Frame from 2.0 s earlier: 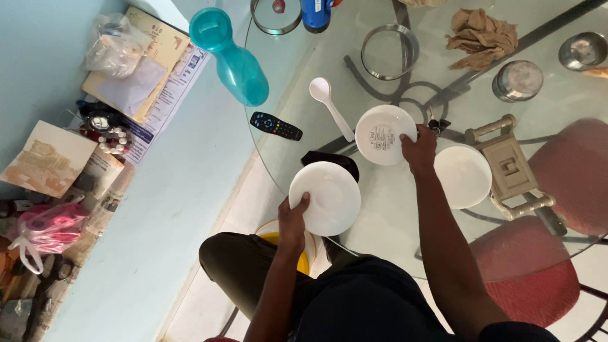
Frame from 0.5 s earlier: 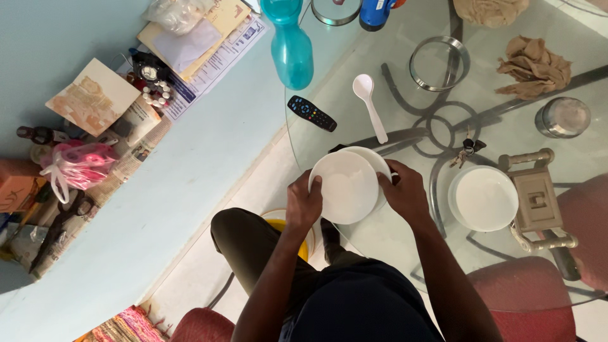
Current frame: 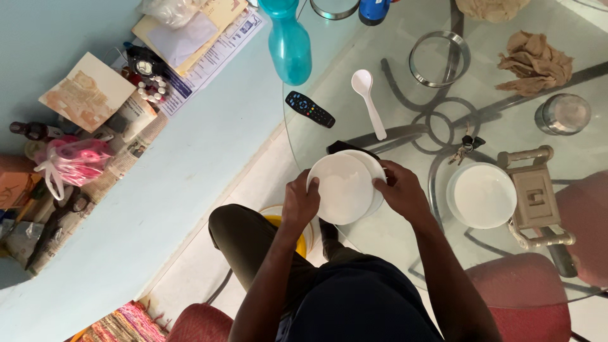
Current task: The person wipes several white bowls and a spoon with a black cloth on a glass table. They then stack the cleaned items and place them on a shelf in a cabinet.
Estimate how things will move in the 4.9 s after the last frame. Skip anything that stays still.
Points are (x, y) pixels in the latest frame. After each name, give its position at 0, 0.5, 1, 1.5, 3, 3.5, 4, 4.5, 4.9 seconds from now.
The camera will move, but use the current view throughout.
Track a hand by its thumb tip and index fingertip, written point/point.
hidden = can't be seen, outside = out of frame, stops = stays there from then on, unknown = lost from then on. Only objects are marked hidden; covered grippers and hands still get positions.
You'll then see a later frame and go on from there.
white bowl: (340, 189) (339, 190) (338, 190) (336, 188) (333, 187) (358, 186) (344, 188) (314, 195) (308, 196)
left hand: (316, 178)/(316, 171) (316, 176)/(314, 168) (312, 172)/(320, 165) (313, 176)/(313, 165) (312, 177)/(308, 164) (347, 179)/(347, 169) (323, 193)/(334, 179) (292, 202)/(300, 188) (287, 204)/(293, 187)
right hand: (373, 180)/(374, 162) (364, 181)/(366, 169) (361, 181)/(364, 166) (360, 174)/(358, 164) (351, 182)/(356, 160) (380, 181)/(383, 168) (391, 153)/(381, 156) (357, 114)/(372, 104) (367, 114)/(369, 116)

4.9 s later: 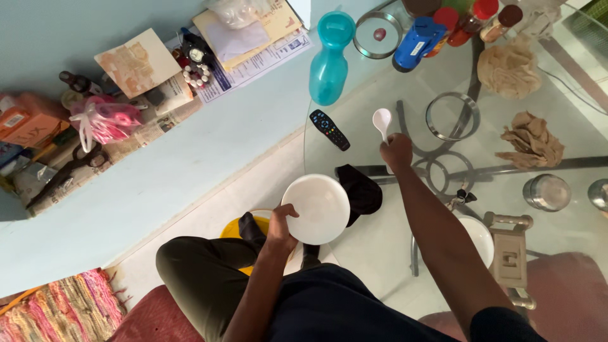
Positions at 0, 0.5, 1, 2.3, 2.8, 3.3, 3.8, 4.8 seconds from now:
white bowl: (315, 209) (313, 202) (315, 199) (309, 195) (289, 197) (256, 196) (165, 190) outside
white plastic spoons: (384, 131) (375, 124) (320, 201) (310, 204) (300, 197) (258, 193) (139, 183) hidden
left hand: (295, 212)/(301, 197) (292, 208)/(300, 191) (288, 187)/(297, 178) (290, 199)/(297, 189) (272, 204)/(279, 191) (245, 210)/(237, 189) (151, 212)/(139, 187) outside
right hand: (384, 143)/(385, 145) (381, 137)/(379, 134) (344, 198)/(336, 192) (342, 177)/(341, 162) (354, 178)/(326, 169) (313, 168)/(276, 162) (167, 167)/(161, 140) outside

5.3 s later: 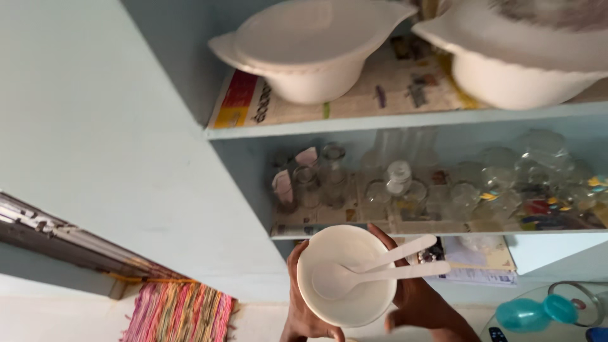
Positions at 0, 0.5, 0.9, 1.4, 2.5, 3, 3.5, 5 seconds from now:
white bowl: (347, 276) (389, 258) (404, 223) (388, 182) (308, 115) (287, 106) (246, 48) (246, 28)
white plastic spoons: (374, 270) (414, 253) (429, 221) (444, 193) (414, 146) (397, 129) (353, 49) outside
plain white casserole dish: (313, 68) (313, 68) (313, 68) (313, 68) (286, 42) outside outside outside
plain white casserole lid: (312, 33) (312, 33) (312, 33) (312, 33) (279, 7) outside outside outside
left hand: (350, 328)/(309, 236) (372, 308)/(327, 210) (361, 296)/(334, 182) (300, 127)/(263, 103) (282, 55)/(249, 35) (245, 32)/(215, 6) outside outside
right hand: (377, 303)/(371, 235) (408, 324)/(406, 208) (421, 295)/(422, 182) (415, 257)/(437, 161) (381, 207)/(411, 117) (366, 192)/(386, 102) (304, 108)/(328, 38) (234, 48)/outside

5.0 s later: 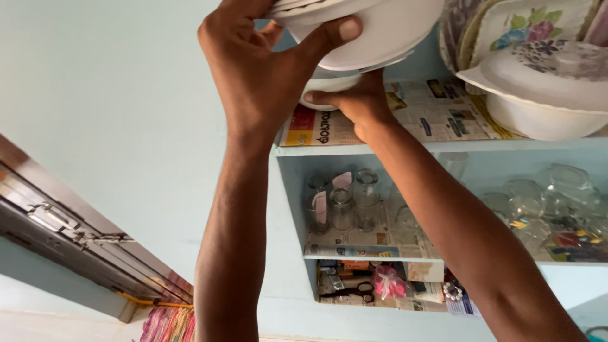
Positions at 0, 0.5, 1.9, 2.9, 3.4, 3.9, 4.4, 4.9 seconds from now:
white bowl: (330, 91) (327, 87) (336, 84) hidden hidden (353, 67) stops
white plastic spoons: (380, 64) (359, 72) hidden hidden hidden hidden (344, 78) (344, 78)
plain white casserole dish: (371, 28) (370, 32) (366, 42) (390, 54) (446, 70) (446, 87) (445, 131) (445, 140)
plain white casserole lid: (309, 5) (312, 11) (316, 19) (382, 25) (436, 36) (427, 60) (434, 104) (434, 117)
white scalloped casserole dish: (546, 109) (546, 109) (546, 109) (546, 109) (577, 123) (566, 124) (572, 130) (571, 126)
floral casserole lid: (548, 70) (548, 70) (548, 70) (548, 70) (574, 86) (593, 88) (594, 94) (598, 88)
left hand: (345, 26)/outside (350, 24)/outside (351, 32)/(323, 16) (371, 72)/(345, 37) (407, 95)/(384, 66) (395, 115)/(380, 85) (385, 148)/(377, 121) (386, 156)/(378, 131)
right hand: (306, 101)/(349, 45) (303, 110)/(325, 61) (304, 123)/(323, 112) (347, 135)/(362, 95) (485, 117)/(490, 97) (553, 134)/(538, 114) (587, 139)/(578, 128) (604, 137)/(597, 119)

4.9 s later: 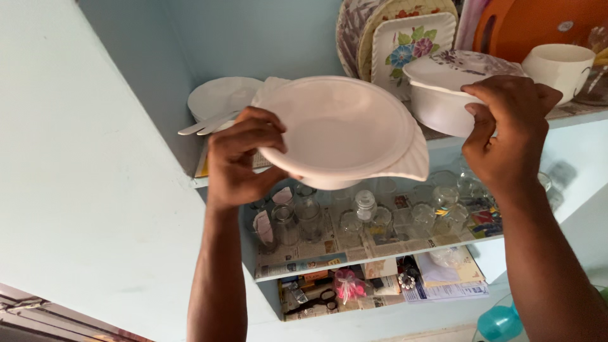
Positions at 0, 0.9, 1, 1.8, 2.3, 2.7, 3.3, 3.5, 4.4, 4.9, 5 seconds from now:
plain white casserole dish: (337, 152) (351, 145) (352, 145) (350, 134) (334, 138) stops
plain white casserole lid: (334, 126) (346, 114) (347, 114) (344, 105) (355, 93) (354, 99) (349, 97) (356, 86) (259, 188) (247, 259) (251, 262)
white scalloped casserole dish: (456, 106) (458, 108) (460, 108) (495, 87) (416, 32) (409, 42) (453, 35) (454, 28) (381, 29) (358, 84) (348, 88)
floral casserole lid: (465, 70) (460, 69) (462, 69) (502, 39) outside outside outside outside outside (341, 33) (329, 40)
left hand: (304, 172)/(288, 150) (324, 162)/(309, 137) (324, 162)/(309, 137) (321, 150)/(308, 123) (370, 142)/(349, 106) (354, 133)/(334, 136) (317, 115)/(324, 114) (309, 114)/(326, 106) (179, 254)/(182, 242) outside/(174, 326) outside/(181, 329)
right hand: (482, 111)/(470, 98) (462, 111)/(469, 98) (462, 113)/(471, 96) (509, 106)/(533, 99) (440, 44)/(451, 36) (423, 51)/(423, 39) (477, 47)/(483, 27) (488, 40)/(495, 19) outside (427, 55)/(437, 40) (422, 55)/(430, 42)

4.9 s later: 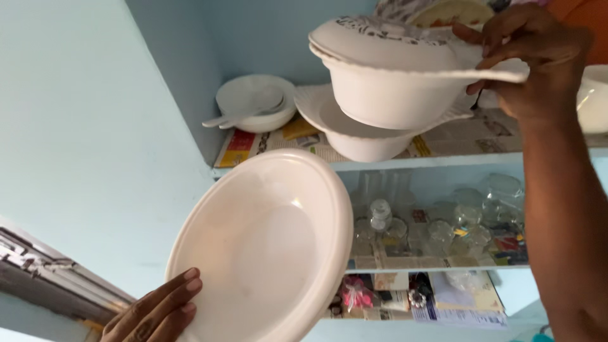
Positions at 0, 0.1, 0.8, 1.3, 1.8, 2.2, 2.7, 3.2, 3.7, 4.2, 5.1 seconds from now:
plain white casserole lid: (259, 249) (262, 253) (287, 258) (291, 256) (295, 256) (290, 258) (295, 257) (294, 255) (286, 255) (290, 246) (291, 251)
white scalloped casserole dish: (397, 90) (387, 95) (387, 107) (388, 117) (397, 120) (385, 129) (378, 130) (378, 121) (374, 118) (369, 104) (358, 116)
floral casserole lid: (389, 42) (377, 48) (379, 72) (373, 96) (382, 96) (370, 110) (368, 112) (370, 102) (370, 97) (366, 83) (362, 80)
left hand: (179, 321)/(183, 300) (183, 319)/(187, 305) (219, 312)/(221, 301) (228, 307)/(228, 299) (235, 303)/(236, 298) (240, 304)/(241, 294) (235, 299)/(236, 288) (234, 297)/(234, 288) (214, 297)/(225, 289) (205, 286)/(221, 279) (222, 301)/(227, 288)
right hand: (463, 77)/(474, 63) (457, 76)/(467, 65) (460, 73)/(453, 70) (444, 94)/(437, 88) (482, 92)/(446, 96) (457, 105)/(436, 116) (458, 146)/(441, 137) (464, 133)/(454, 96) (467, 103)/(462, 81) (461, 95)/(477, 43) (385, 103)/(373, 78)

